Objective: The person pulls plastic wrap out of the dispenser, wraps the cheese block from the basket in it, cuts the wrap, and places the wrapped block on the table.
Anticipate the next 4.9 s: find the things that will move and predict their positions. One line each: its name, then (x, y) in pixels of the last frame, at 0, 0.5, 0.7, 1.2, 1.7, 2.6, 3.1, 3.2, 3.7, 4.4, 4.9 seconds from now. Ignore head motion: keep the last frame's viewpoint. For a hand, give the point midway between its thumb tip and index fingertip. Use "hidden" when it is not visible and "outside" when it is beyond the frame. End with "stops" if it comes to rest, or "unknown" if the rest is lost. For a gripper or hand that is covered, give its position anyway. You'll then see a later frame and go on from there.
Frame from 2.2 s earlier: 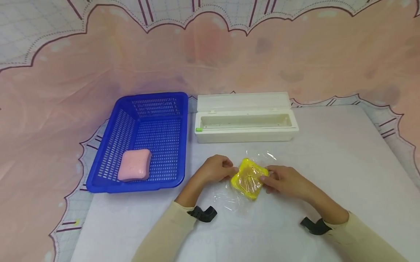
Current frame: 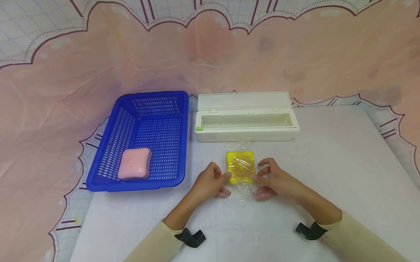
left hand: (222, 175) (231, 183) (233, 185) (233, 182) (232, 171) (228, 176) (226, 181) (226, 181) (232, 179) (235, 178) (231, 175)
right hand: (250, 171) (247, 185) (246, 188) (244, 183) (242, 174) (245, 178) (240, 185) (240, 185) (241, 179) (250, 171) (252, 170)

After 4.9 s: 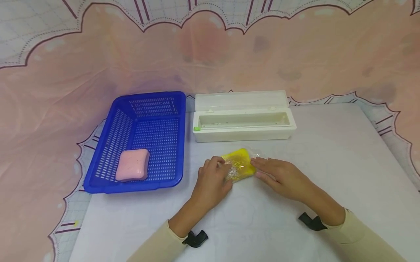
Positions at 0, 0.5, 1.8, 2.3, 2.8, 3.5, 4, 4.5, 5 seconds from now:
left hand: (229, 174) (224, 168) (223, 159) (223, 181) (230, 187) (231, 171) (232, 171) (231, 174) (232, 176)
right hand: (249, 170) (249, 169) (245, 173) (249, 179) (242, 187) (239, 177) (241, 181) (245, 179) (239, 176)

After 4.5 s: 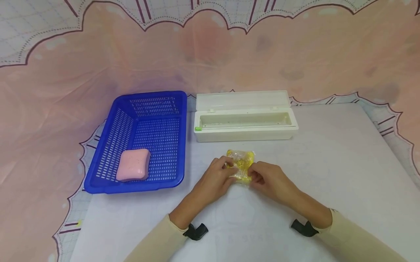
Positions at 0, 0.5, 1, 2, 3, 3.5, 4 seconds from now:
yellow cheese block in plastic wrap: (240, 167) (241, 167) (241, 168) (243, 175) (268, 165) (297, 155) (311, 152)
left hand: (232, 175) (233, 176) (229, 178) (232, 165) (250, 160) (278, 153) (294, 155)
right hand: (246, 180) (241, 177) (243, 180) (241, 161) (270, 154) (300, 144) (315, 143)

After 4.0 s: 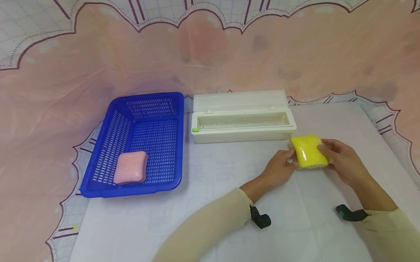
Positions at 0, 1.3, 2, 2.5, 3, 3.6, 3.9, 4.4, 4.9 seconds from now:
left hand: (292, 155) (295, 161) (275, 176) (243, 181) (233, 149) (223, 124) (219, 131) (217, 127) (214, 120)

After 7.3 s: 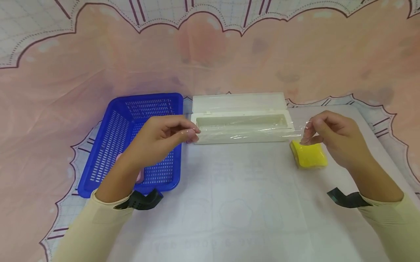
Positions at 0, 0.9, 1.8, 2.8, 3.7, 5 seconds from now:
clear plastic wrap sheet: (248, 135) (243, 175) (245, 181) (243, 177) (243, 179) (244, 181)
left hand: (191, 135) (205, 216) (204, 217) (207, 193) (204, 200) (165, 174)
right hand: (304, 127) (281, 184) (277, 185) (269, 188) stops

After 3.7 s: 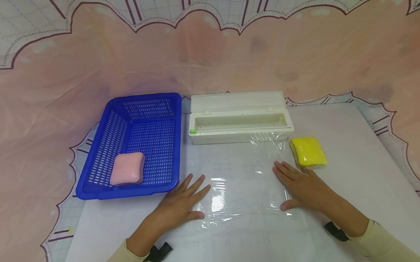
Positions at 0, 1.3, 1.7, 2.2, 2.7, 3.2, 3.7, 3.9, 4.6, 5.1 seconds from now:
pink cheese block: (128, 169) (128, 169) (128, 169) (127, 169) (126, 171) (130, 163) (135, 157) (143, 158) (216, 159) (244, 167)
left hand: (203, 200) (163, 175) (136, 148) (136, 157) (131, 159) (126, 149) (123, 144) (129, 146) (195, 148) (225, 158)

